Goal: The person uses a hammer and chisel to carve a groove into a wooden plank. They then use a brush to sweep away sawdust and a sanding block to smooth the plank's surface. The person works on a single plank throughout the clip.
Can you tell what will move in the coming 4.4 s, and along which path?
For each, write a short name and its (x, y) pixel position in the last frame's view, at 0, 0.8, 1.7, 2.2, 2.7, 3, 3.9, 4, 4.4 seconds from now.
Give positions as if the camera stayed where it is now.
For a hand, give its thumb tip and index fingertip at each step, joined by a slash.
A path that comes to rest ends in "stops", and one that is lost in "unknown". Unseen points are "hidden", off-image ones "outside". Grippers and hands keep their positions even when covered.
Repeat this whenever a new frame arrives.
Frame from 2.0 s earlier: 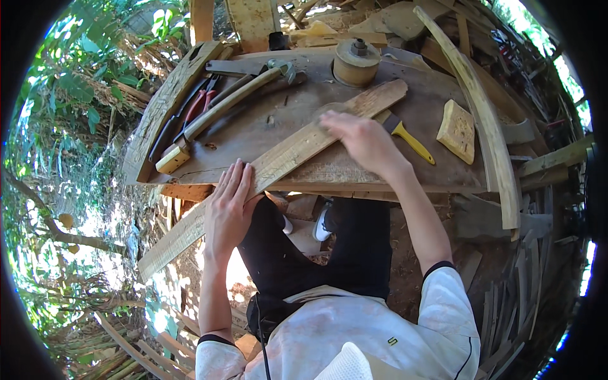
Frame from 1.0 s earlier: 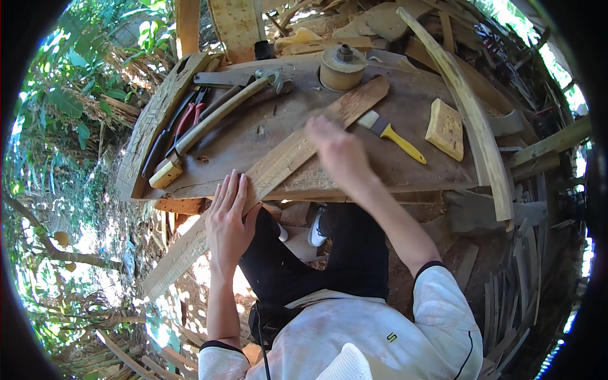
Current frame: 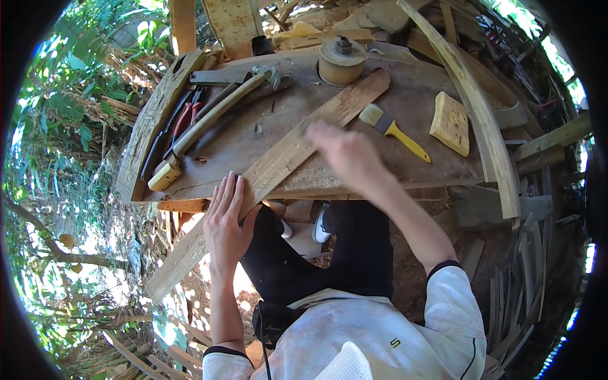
long wooden plank with a rounded tip: (266, 174) (263, 178) (262, 180) (264, 179) (260, 183) (263, 184) (267, 188) (268, 191) (274, 186)
round sanding disc: (320, 131) (291, 147) (293, 153) (325, 122) (294, 147) (230, 214) (196, 250) (187, 264) (198, 238)
right hand: (321, 139)/(312, 129) (293, 163)/(286, 150) (298, 160)/(283, 148) (311, 141)/(299, 129) (292, 170)/(279, 158) (239, 232)/(226, 212) (197, 274)/(186, 259) (195, 290)/(183, 276) (214, 260)/(206, 249)

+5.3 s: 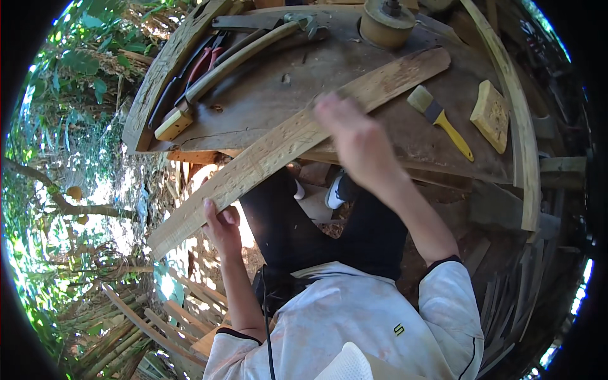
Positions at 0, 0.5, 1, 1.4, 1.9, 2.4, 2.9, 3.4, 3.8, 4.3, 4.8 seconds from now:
long wooden plank with a rounded tip: (290, 139) (275, 137) (263, 144) (261, 145) (260, 145) (269, 141) (278, 133) (289, 134) (295, 127) (292, 129) (277, 137)
round sanding disc: (334, 106) (384, 74) (332, 104) (389, 72) (296, 126) (328, 99) (365, 91) stops
left hand: (204, 199)/(206, 182) (170, 213)/(174, 194) (158, 225)/(162, 207) (155, 226)/(158, 207) (158, 225)/(161, 208) (170, 219)/(174, 200) (177, 207)/(190, 188) (325, 154)/(314, 118) (309, 152)/(310, 114) (215, 203)/(237, 183) (174, 207)/(172, 191)
right hand: (348, 112)/(335, 94) (374, 96)/(362, 79) (347, 106)/(336, 96) (376, 87)/(371, 70) (301, 154)/(287, 130) (314, 128)/(303, 109) (358, 105)/(354, 90) (355, 106)/(352, 92) (352, 106)/(350, 92) (351, 108)/(349, 92) (355, 111)/(352, 93)

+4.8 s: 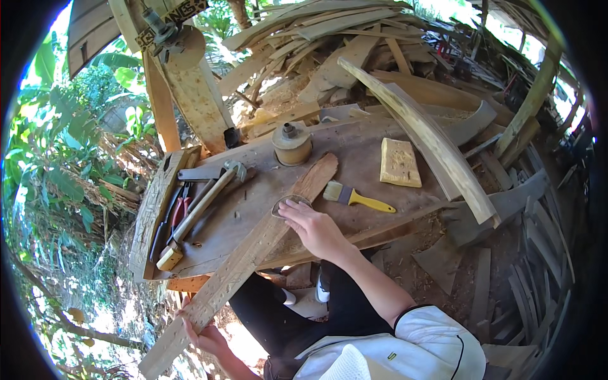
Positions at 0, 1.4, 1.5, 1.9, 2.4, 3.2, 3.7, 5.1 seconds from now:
long wooden plank with a rounded tip: (247, 256) (250, 263) (251, 264) (248, 266) (252, 268) (256, 266) (256, 268) (249, 274)
round sanding disc: (291, 207) (269, 203) (254, 231) (263, 223) (256, 228) (272, 202) (261, 227) (280, 217)
left hand: (182, 319)/(178, 308) (194, 357)/(173, 342) (197, 358)/(176, 341) (186, 356)/(166, 339) (178, 352)/(216, 370) (179, 360)/(205, 375) (176, 361)/(194, 375) (187, 365)/(185, 351)
right hand: (288, 222)/(283, 210) (264, 231)/(256, 218) (263, 238)/(251, 226) (272, 236)/(261, 221) (260, 251)/(246, 236) (261, 235)/(252, 219) (264, 244)/(252, 227) (286, 228)/(274, 215)

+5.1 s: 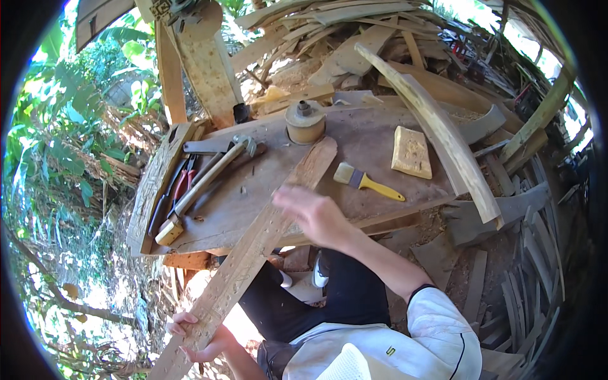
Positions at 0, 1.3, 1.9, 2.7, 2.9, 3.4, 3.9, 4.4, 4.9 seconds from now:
long wooden plank with a rounded tip: (251, 253) (258, 243) (260, 240) (263, 246) (262, 242) (264, 231) (267, 228) (272, 219) (271, 223)
round sanding disc: (288, 196) (288, 175) (294, 169) (295, 204) (284, 215) (278, 214) (245, 253) (208, 294) (307, 185)
left hand: (181, 346)/(179, 331) (189, 347)/(168, 338) (195, 346)/(171, 337) (202, 335)/(192, 326) (206, 323)/(204, 306) (194, 314)/(206, 298) (176, 325)/(180, 312) (172, 328)/(175, 313) (175, 322)/(180, 308)
right hand: (293, 207)/(282, 192) (286, 195)/(277, 185) (286, 192)/(279, 177) (283, 229)/(277, 211) (282, 230)/(275, 213) (273, 231)/(266, 221) (244, 268)/(235, 259) (212, 307)/(199, 297) (297, 198)/(293, 187)

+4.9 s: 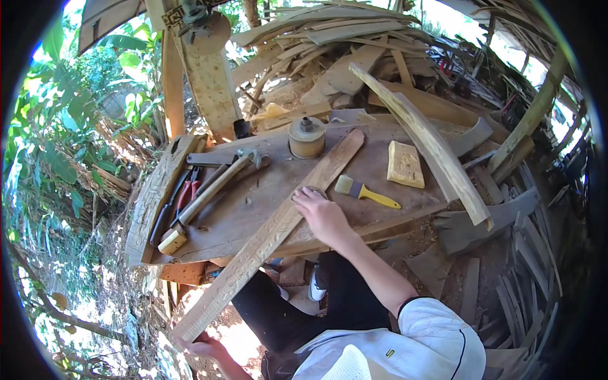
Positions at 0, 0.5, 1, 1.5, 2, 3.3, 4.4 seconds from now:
long wooden plank with a rounded tip: (271, 236) (243, 248) (252, 259) (275, 255) (280, 259) (285, 239) (278, 246)
round sanding disc: (309, 197) (263, 232) (263, 231) (304, 191) (287, 233) (304, 194) (292, 206)
left hand: (174, 334)/(179, 320) (206, 289)/(218, 282) (216, 307)/(227, 301) (244, 323)/(245, 312) (255, 320)/(251, 305) (258, 304)/(260, 312) (256, 284)/(276, 307)
right hand: (299, 209)/(295, 199) (257, 252)/(249, 241) (269, 242)/(259, 230) (292, 222)/(284, 206) (291, 241)/(282, 228) (300, 219)/(294, 202) (293, 221)/(284, 208)

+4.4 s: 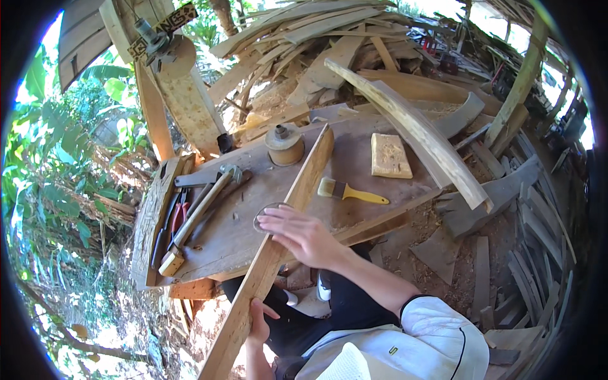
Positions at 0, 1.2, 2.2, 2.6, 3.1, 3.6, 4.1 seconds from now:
long wooden plank with a rounded tip: (269, 256) (258, 245) (267, 239) (263, 243) (272, 249) (282, 258) (280, 261)
round sanding disc: (274, 218) (341, 194) (360, 161) (287, 209) (296, 189) (308, 179) (287, 222)
paintbrush with a yellow handle: (350, 192) (341, 186) (404, 142) stops
left hand: (251, 296)/(275, 315) (225, 287)/(235, 289) (242, 272)/(264, 268) (219, 297)/(228, 291) (227, 320)/(230, 307) (251, 325)/(242, 306) (250, 324)/(243, 307)
right hand: (276, 232)/(266, 221) (347, 201)/(346, 194) (366, 179)/(360, 166) (290, 221)/(282, 208) (291, 210)/(283, 198) (306, 213)/(297, 198) (296, 221)/(282, 207)

